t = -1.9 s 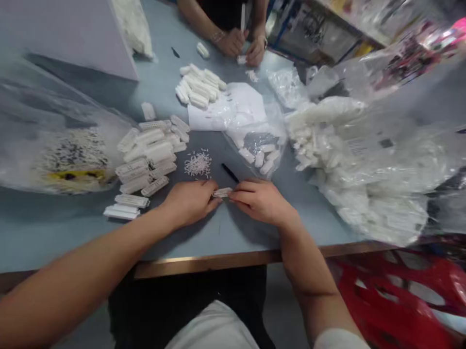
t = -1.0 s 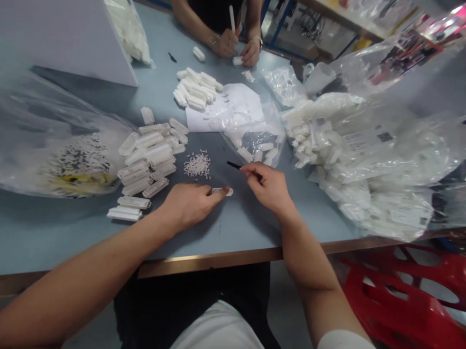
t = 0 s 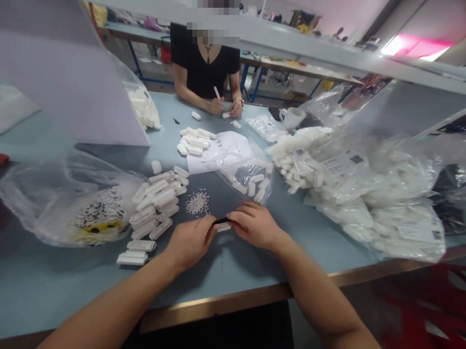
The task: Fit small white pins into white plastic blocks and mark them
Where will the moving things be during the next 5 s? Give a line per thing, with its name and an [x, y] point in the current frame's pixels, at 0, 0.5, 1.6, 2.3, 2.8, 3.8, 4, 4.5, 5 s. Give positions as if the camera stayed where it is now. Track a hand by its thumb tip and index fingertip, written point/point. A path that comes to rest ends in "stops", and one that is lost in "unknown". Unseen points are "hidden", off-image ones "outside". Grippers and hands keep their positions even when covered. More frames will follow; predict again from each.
black marker pen: [224, 220] [253, 205] [234, 220] [236, 219] [233, 222] [233, 222] [232, 223] [245, 210] [241, 216]
right hand: [233, 223]/[225, 219] [239, 208]/[239, 208] [224, 224]/[224, 227] [225, 223]/[224, 224] [223, 226]/[224, 229] [223, 227]/[223, 229] [221, 227]/[222, 229] [233, 213]/[234, 215] [231, 220]/[231, 222]

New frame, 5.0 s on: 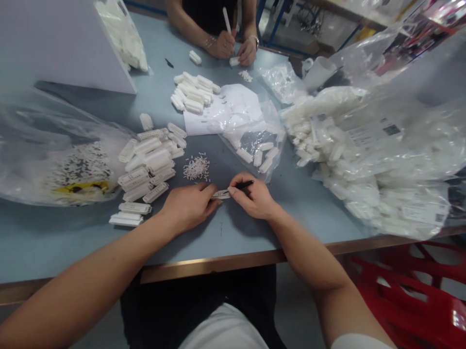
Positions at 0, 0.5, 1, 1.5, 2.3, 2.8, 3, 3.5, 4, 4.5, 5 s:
black marker pen: [242, 185] [241, 186] [237, 187] [244, 184] [235, 192] [244, 185] [244, 185] [240, 189] [246, 184] [242, 187] [247, 183]

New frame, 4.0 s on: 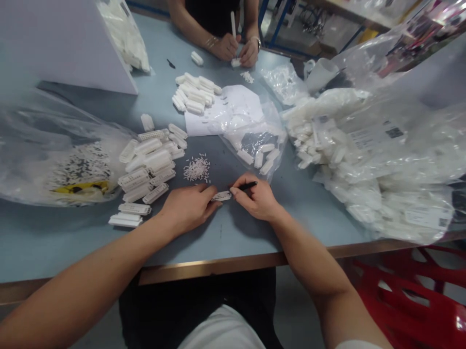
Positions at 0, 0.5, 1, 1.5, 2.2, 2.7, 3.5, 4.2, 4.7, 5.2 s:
black marker pen: [246, 186] [242, 189] [248, 185] [243, 188] [246, 186] [242, 188] [244, 188] [251, 178] stops
white plastic block: [221, 196] [221, 196] [221, 196] [222, 196] [221, 196] [221, 196] [221, 196] [220, 196] [159, 140] [122, 135]
left hand: [219, 202]/[211, 197] [219, 202]/[211, 197] [219, 202]/[211, 197] [219, 201]/[211, 197] [219, 202]/[210, 196] [220, 201]/[211, 197] [219, 202]/[211, 197] [219, 202]/[211, 197] [159, 148]/[146, 140] [124, 134]/[113, 124]
right hand: [233, 189]/[234, 191] [230, 192]/[231, 194] [235, 188]/[236, 191] [232, 192]/[232, 192] [234, 191]/[234, 192] [231, 193]/[232, 193] [232, 192]/[233, 193] [238, 181]/[242, 185] [236, 180]/[240, 182] [236, 179]/[238, 181]

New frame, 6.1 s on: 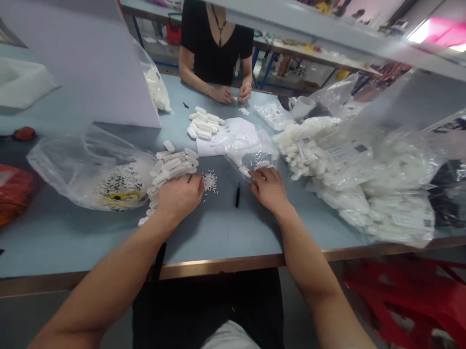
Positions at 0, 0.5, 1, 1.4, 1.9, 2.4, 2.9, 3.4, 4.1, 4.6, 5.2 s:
black marker pen: [237, 196] [237, 196] [237, 196] [237, 196] [237, 196] [237, 196] [235, 197] [241, 185] [247, 195] [248, 197] [246, 192]
white plastic block: hidden hidden hidden hidden hidden [252, 166] [238, 180] [223, 196] [231, 193] [226, 194] [232, 191]
small clear plastic bag of white blocks: [253, 157] [256, 164] [258, 164] [263, 165] [261, 166] [261, 163] [256, 165] stops
left hand: [201, 181]/[196, 181] [222, 181]/[222, 178] [240, 160]/[245, 158] [252, 175]/[256, 172] unknown
right hand: [254, 183]/[249, 174] [272, 180]/[269, 176] [269, 181]/[264, 176] [273, 176]/[267, 172] [276, 175]/[270, 169] [273, 172]/[269, 166] [241, 196]/[237, 197] [245, 189]/[237, 184] [237, 199]/[236, 192] [234, 203]/[232, 190] [240, 196]/[236, 192]

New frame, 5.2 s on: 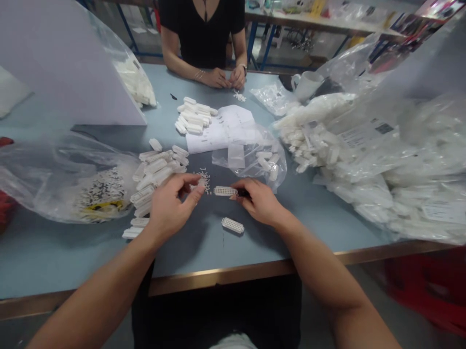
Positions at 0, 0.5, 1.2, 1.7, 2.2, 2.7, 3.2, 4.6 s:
black marker pen: [242, 193] [236, 198] [234, 202] stops
white plastic block: [225, 192] [224, 200] [221, 202] stops
left hand: [203, 189]/[200, 180] [193, 199]/[195, 199] [208, 202]/[212, 199] [211, 198]/[214, 198] [209, 198]/[214, 197] [211, 200]/[215, 199] [209, 201]/[214, 196] [200, 202]/[202, 200]
right hand: [234, 198]/[231, 193] [233, 202]/[231, 200] [231, 205]/[228, 202] stops

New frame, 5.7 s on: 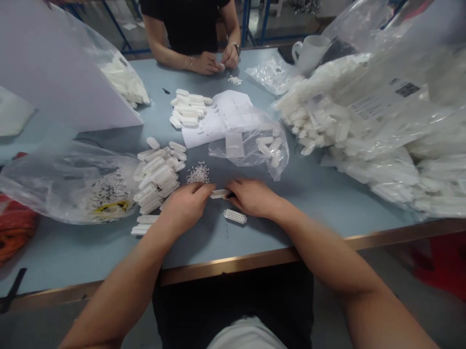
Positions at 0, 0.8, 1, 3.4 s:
left hand: [206, 194]/[214, 190] [206, 199]/[215, 196] [207, 200]/[216, 197] [246, 186]/[243, 183]
right hand: [229, 197]/[229, 193] [229, 197]/[227, 192] [229, 197]/[227, 192] [243, 172]/[242, 175]

